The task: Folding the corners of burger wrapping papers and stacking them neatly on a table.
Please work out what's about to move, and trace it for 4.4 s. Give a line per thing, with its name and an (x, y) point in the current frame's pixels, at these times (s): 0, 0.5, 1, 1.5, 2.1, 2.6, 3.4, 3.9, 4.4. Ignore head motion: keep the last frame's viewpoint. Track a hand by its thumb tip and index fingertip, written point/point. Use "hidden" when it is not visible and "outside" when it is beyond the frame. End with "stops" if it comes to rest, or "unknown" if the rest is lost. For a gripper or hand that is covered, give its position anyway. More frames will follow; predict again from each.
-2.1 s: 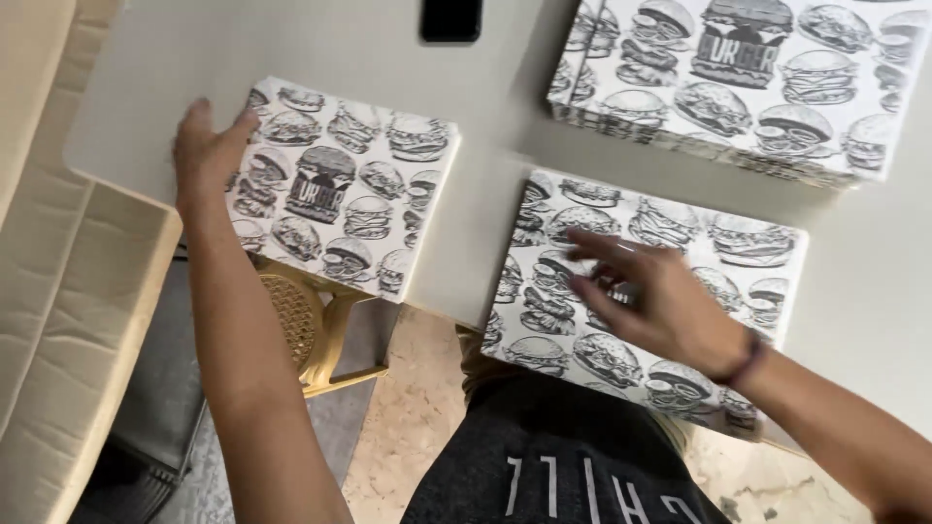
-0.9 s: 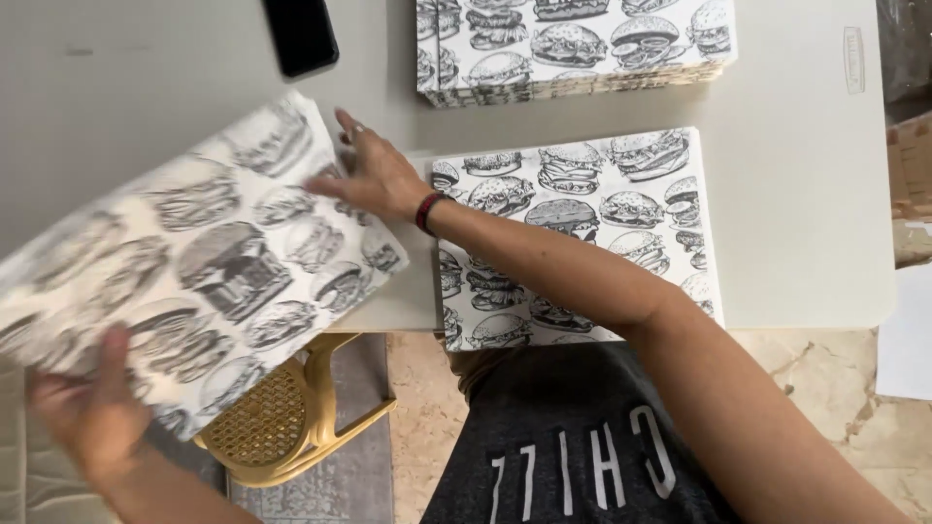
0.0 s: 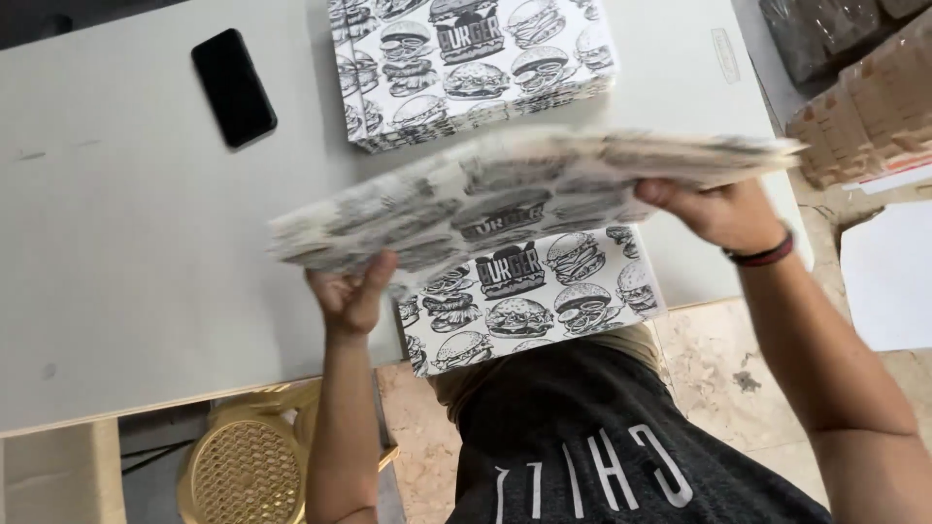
bundle of burger-print wrapping papers: (517, 201) (523, 180) (546, 253) (529, 263) (529, 265) (560, 269) (558, 267) (542, 270) (546, 276)
left hand: (388, 257)/(355, 227) (397, 234)/(384, 204) (456, 256)/(421, 234) (454, 255)/(408, 237) (446, 264)/(399, 251) (465, 298)/(511, 273) (464, 290)/(488, 257) (451, 271)/(403, 252) (449, 277)/(404, 268)
right hand: (642, 197)/(626, 159) (665, 177)/(669, 170) (622, 215)/(633, 224) (668, 289)/(613, 242) (631, 288)/(602, 247) (641, 237)/(637, 234) (641, 226)/(657, 237) (658, 255)/(629, 217) (645, 244)/(634, 249)

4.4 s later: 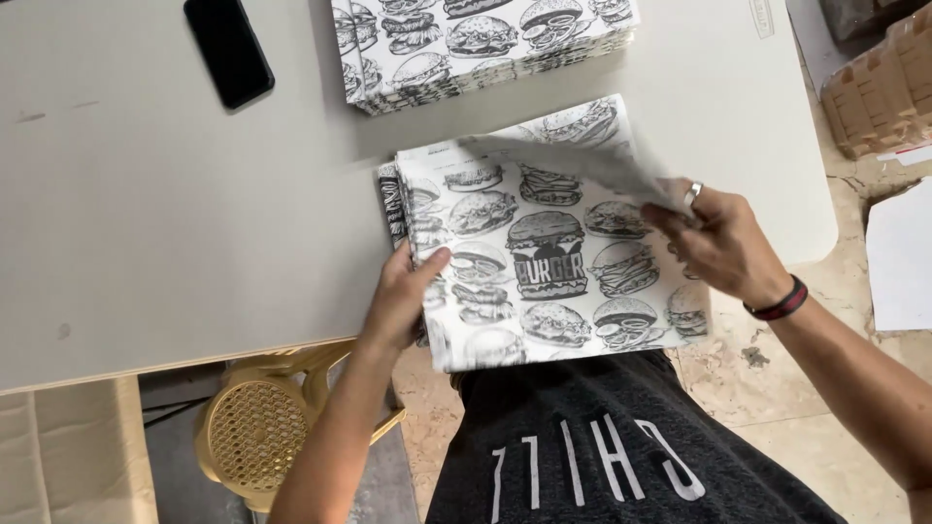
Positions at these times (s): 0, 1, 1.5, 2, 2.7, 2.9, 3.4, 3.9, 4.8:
bundle of burger-print wrapping papers: (553, 250) (569, 259) (558, 254) (558, 148) (532, 193) (524, 217) stops
left hand: (451, 250)/(406, 239) (464, 261)/(469, 213) (461, 244)/(449, 226) (416, 233)/(414, 266) (395, 211)/(397, 192) (418, 218)/(420, 223) (422, 225)/(380, 196) (446, 182)/(430, 136) (389, 155)/(398, 117)
right hand: (659, 219)/(647, 224) (644, 193)/(676, 196) (647, 215)/(642, 199) (703, 168)/(718, 122) (634, 164)/(638, 160) (596, 190)/(600, 195) (634, 174)/(674, 214) (639, 133)/(651, 85) (635, 84)/(630, 54)

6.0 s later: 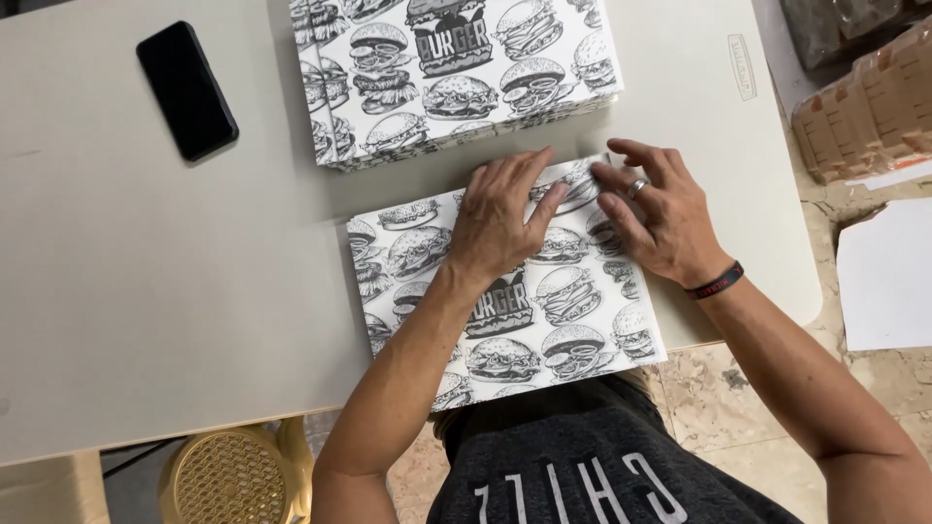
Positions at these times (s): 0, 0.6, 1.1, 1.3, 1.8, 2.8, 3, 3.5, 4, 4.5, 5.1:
left hand: (560, 188)/(552, 152) (546, 179)/(528, 222) (554, 185)/(541, 197) (555, 191)/(546, 198) (551, 191)/(548, 195) (545, 206)/(537, 222) (543, 210)/(534, 222) (540, 205)/(537, 216) (550, 217)/(549, 210) (524, 183)/(533, 217) (521, 181)/(524, 219)
right hand: (605, 198)/(593, 169) (618, 186)/(593, 169) (633, 173)/(607, 128) (637, 167)/(607, 124) (632, 119)/(579, 133) (617, 165)/(585, 167) (611, 160)/(584, 166) (639, 170)/(615, 134) (652, 171)/(629, 144) (612, 205)/(575, 185) (626, 193)/(591, 175)

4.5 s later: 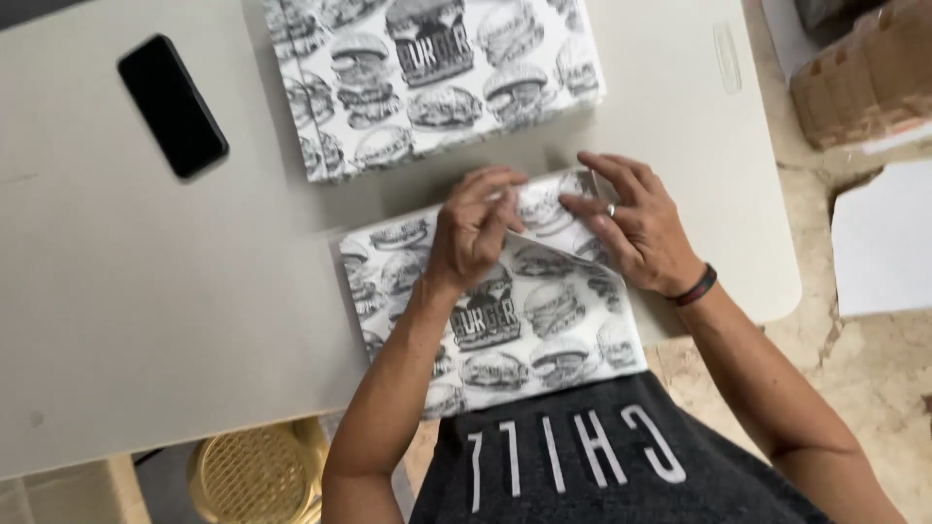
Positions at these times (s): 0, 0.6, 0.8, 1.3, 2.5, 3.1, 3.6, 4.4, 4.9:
left hand: (512, 196)/(523, 224) (508, 196)/(514, 228) (533, 198)/(518, 223) (510, 196)/(520, 179) (530, 225)/(543, 220) (526, 226)/(544, 223) (532, 224)/(548, 220) (529, 221)/(545, 218) (515, 207)/(527, 231)
right hand: (599, 215)/(563, 193) (612, 201)/(579, 181) (598, 213)/(568, 189) (622, 200)/(588, 184) (515, 516)/(453, 499) (548, 433)/(511, 426) (545, 435)/(514, 432) (485, 519)/(465, 508) (597, 310)/(582, 287)

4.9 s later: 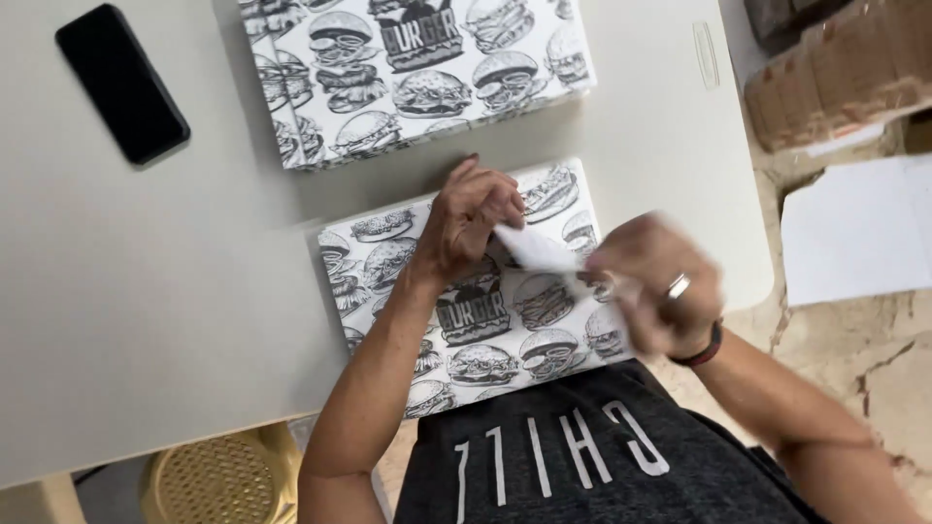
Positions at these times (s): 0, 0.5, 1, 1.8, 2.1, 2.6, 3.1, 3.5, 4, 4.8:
left hand: (507, 199)/(516, 225) (532, 216)/(526, 207) (525, 207)/(533, 169) (534, 204)/(511, 217) (529, 209)/(520, 186) (534, 206)/(513, 217) (521, 209)/(521, 187) (529, 210)/(529, 199) (522, 206)/(529, 188) (529, 204)/(504, 227)
right hand: (599, 300)/(582, 278) (588, 202)/(560, 177) (596, 207)/(564, 178) (588, 207)/(559, 186) (628, 191)/(585, 172) (593, 207)/(564, 186) (577, 211)/(576, 210) (567, 208)/(575, 213) (573, 210)/(575, 217) (591, 216)/(558, 191)

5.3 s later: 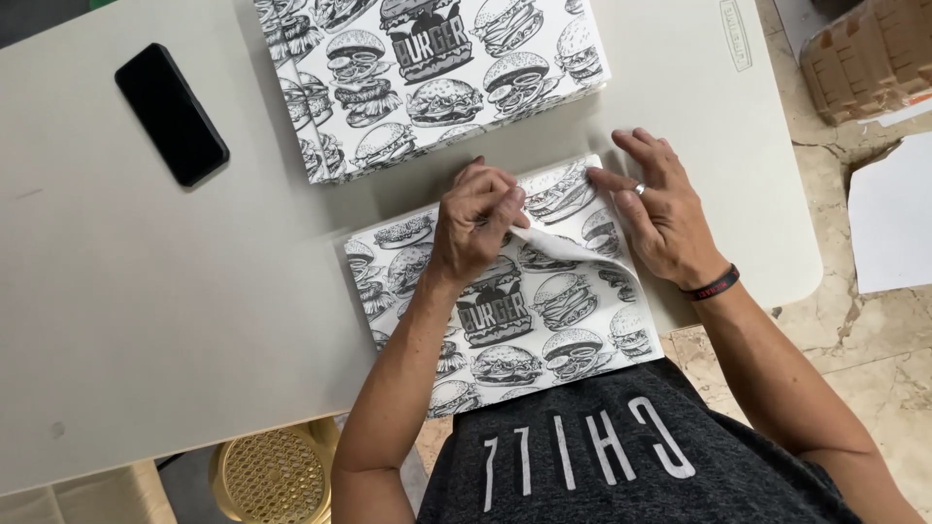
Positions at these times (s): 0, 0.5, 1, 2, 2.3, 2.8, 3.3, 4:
left hand: (524, 196)/(518, 219) (543, 206)/(530, 195) (538, 203)/(533, 188) (537, 219)/(527, 218) (539, 207)/(522, 223) (541, 222)/(533, 220) (542, 218)/(547, 176) (534, 214)/(520, 233)
right hand: (624, 194)/(590, 171) (613, 208)/(591, 165) (571, 203)/(587, 208) (583, 205)/(588, 206) (584, 201)/(588, 206) (595, 198)/(587, 197) (580, 223)/(577, 227) (601, 203)/(578, 172)

